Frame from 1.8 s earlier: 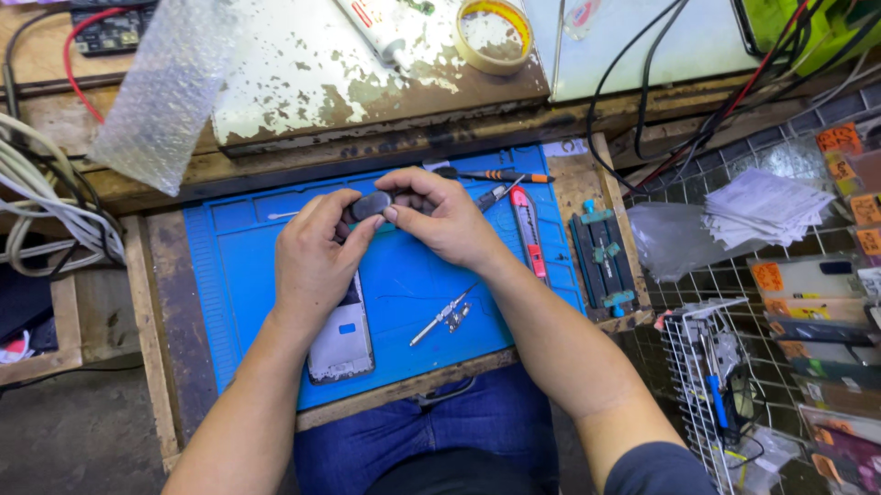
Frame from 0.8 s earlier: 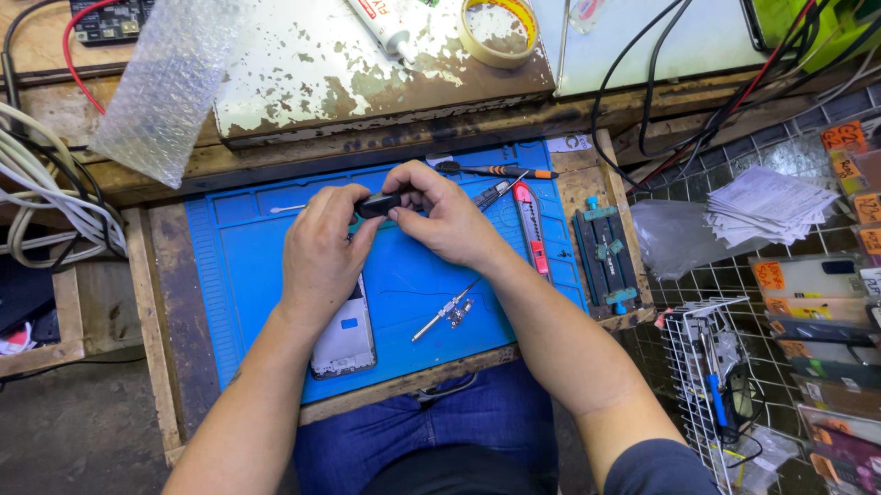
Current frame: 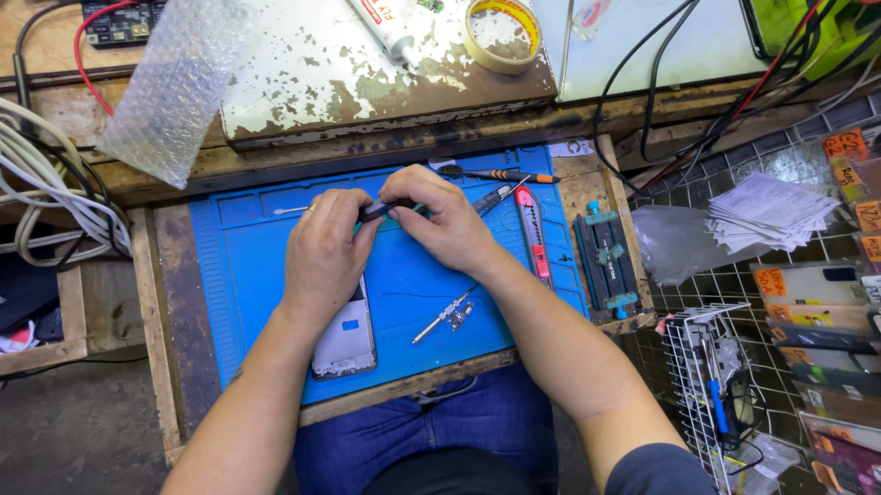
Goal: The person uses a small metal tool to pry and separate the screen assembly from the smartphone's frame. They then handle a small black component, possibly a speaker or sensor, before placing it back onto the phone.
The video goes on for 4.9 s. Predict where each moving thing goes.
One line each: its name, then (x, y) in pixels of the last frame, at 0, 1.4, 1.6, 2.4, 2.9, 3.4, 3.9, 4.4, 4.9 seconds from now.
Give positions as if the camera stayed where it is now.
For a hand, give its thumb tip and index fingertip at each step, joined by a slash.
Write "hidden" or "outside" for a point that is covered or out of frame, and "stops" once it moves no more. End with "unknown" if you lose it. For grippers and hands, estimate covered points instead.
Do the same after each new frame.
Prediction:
small black oval component: (377, 209) (395, 197) stops
left hand: (379, 220)/(366, 204) (398, 221)/(387, 180) (397, 214)/(383, 178) stops
right hand: (395, 214)/(386, 198) (407, 209)/(398, 178) stops

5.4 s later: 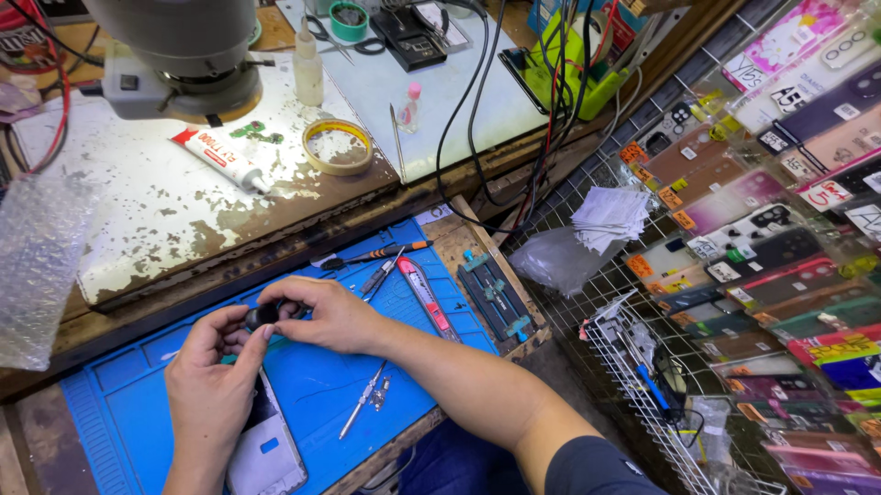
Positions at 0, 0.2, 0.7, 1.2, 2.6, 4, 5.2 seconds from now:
small black oval component: (263, 315) (263, 315) (262, 314) (262, 314) (279, 327) (253, 337) (262, 338)
left hand: (267, 329)/(246, 308) (269, 330)/(247, 309) (266, 328)/(244, 307) (262, 327)/(244, 304) (260, 324)/(254, 324) (242, 344)/(230, 343) (248, 336)/(236, 335)
right hand: (275, 329)/(261, 301) (278, 329)/(262, 301) (275, 329)/(259, 303) (276, 330)/(264, 301) (276, 346)/(250, 311) (251, 361)/(226, 330) (255, 355)/(235, 329)

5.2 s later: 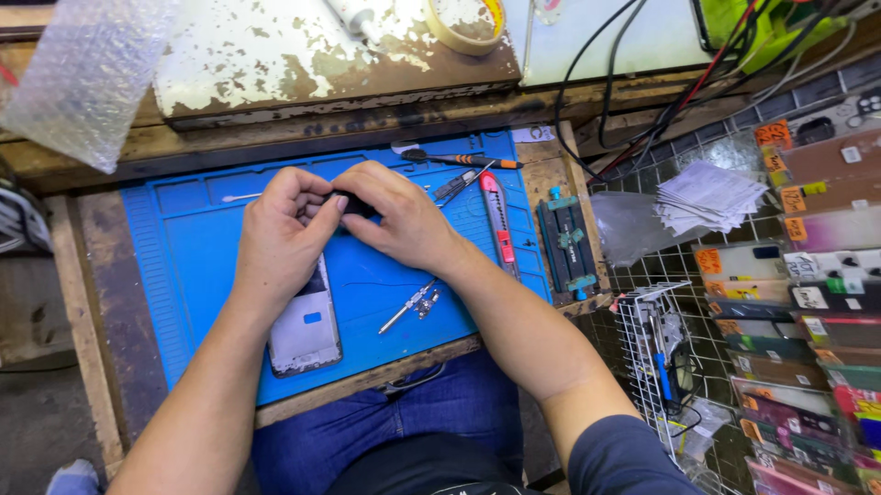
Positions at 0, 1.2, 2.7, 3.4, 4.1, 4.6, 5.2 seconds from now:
small black oval component: (355, 205) (290, 230) hidden hidden hidden hidden hidden
silver and black smartphone frame: (303, 308) (303, 308) (316, 297) (314, 296) (313, 294) (325, 281) (331, 284)
brown-handled metal pry tool: hidden (383, 211) (371, 217) (380, 193) (386, 188) (382, 201) (372, 207)
left hand: (341, 198)/(329, 193) (273, 201)/(288, 203) (300, 229)/(276, 219) (329, 219)/(323, 214) (294, 261)/(266, 262) (316, 236)/(298, 239) (316, 239)/(307, 240)
right hand: (345, 220)/(335, 186) (392, 197)/(397, 186) (351, 231)/(341, 223) (352, 211)/(345, 202) (358, 203)/(352, 197) (364, 216)/(352, 202) (354, 218)/(349, 209)

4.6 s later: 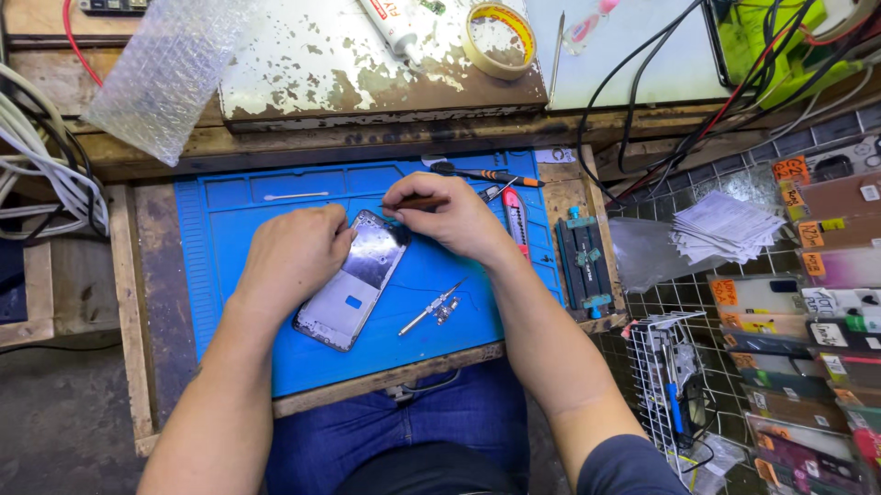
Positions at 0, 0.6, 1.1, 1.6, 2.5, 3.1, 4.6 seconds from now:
silver and black smartphone frame: (351, 279) (355, 281) (355, 281) (358, 285) (375, 278) (402, 264) (396, 237)
brown-handled metal pry tool: (417, 203) (407, 209) (409, 207) (409, 214) (408, 216) (408, 217) (436, 186)
left hand: (352, 233)/(334, 235) (352, 236)/(343, 237) (355, 233)/(344, 236) (355, 238)/(346, 241) (372, 227)/(360, 229) (406, 278)/(380, 230) (358, 249)/(343, 207)
right hand: (398, 217)/(389, 203) (389, 218)/(385, 210) (390, 218)/(391, 211) (392, 224)/(391, 217) (400, 215)/(392, 199) (422, 211)/(428, 203) (419, 192)/(403, 151)

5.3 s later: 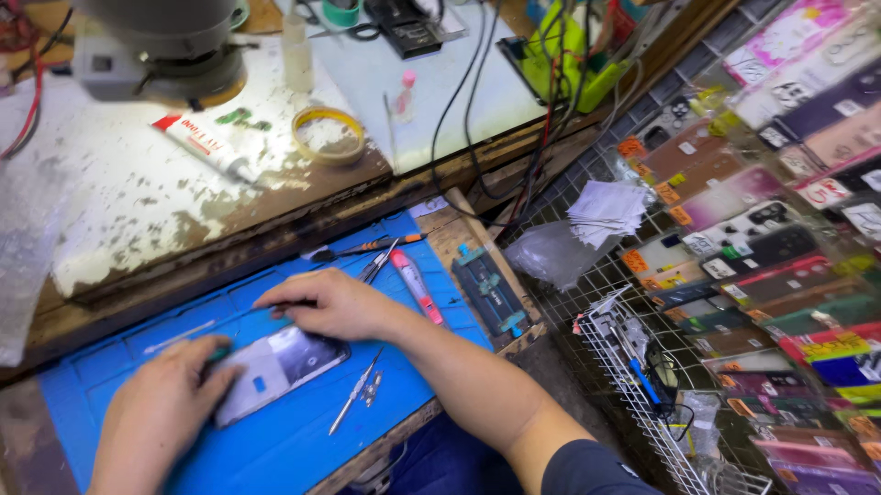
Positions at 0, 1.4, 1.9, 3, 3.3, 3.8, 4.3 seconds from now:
brown-handled metal pry tool: (292, 304) (289, 328) (290, 327) (294, 326) (292, 321) (274, 326) (283, 332)
left hand: (242, 368)/(228, 344) (202, 363)/(198, 367) (206, 364)/(200, 367) (206, 360)/(201, 364) (215, 354)/(198, 361) (198, 309)/(226, 332) (207, 317)/(253, 304)
right hand: (288, 314)/(256, 300) (306, 328)/(288, 326) (311, 327)/(291, 325) (313, 324)/(296, 323) (308, 321)/(290, 315) (293, 327)/(268, 322) (268, 350)/(266, 328)

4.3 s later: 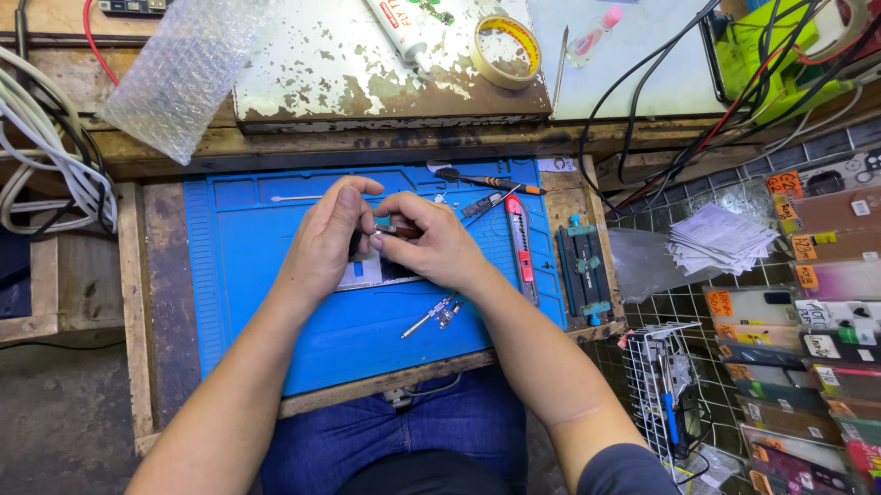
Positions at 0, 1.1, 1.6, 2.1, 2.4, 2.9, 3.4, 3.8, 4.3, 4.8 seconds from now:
brown-handled metal pry tool: (395, 231) (399, 226) (404, 205) (394, 218) (393, 218) (418, 216) (444, 223) (440, 224) stops
left hand: (347, 190)/(379, 193) (389, 214)/(380, 192) (359, 209)/(335, 204) (362, 220)/(338, 221) (362, 221)/(336, 219) (361, 227)/(336, 217) (366, 231)/(342, 214) stops
right hand: (377, 242)/(381, 221) (374, 235)/(363, 209) (390, 212)/(391, 199) (385, 226)/(390, 211) (385, 226)/(390, 214) (420, 224)/(410, 213) (462, 231)/(442, 221) (458, 234)/(436, 223) (455, 229)/(435, 218) (448, 231)/(434, 218)

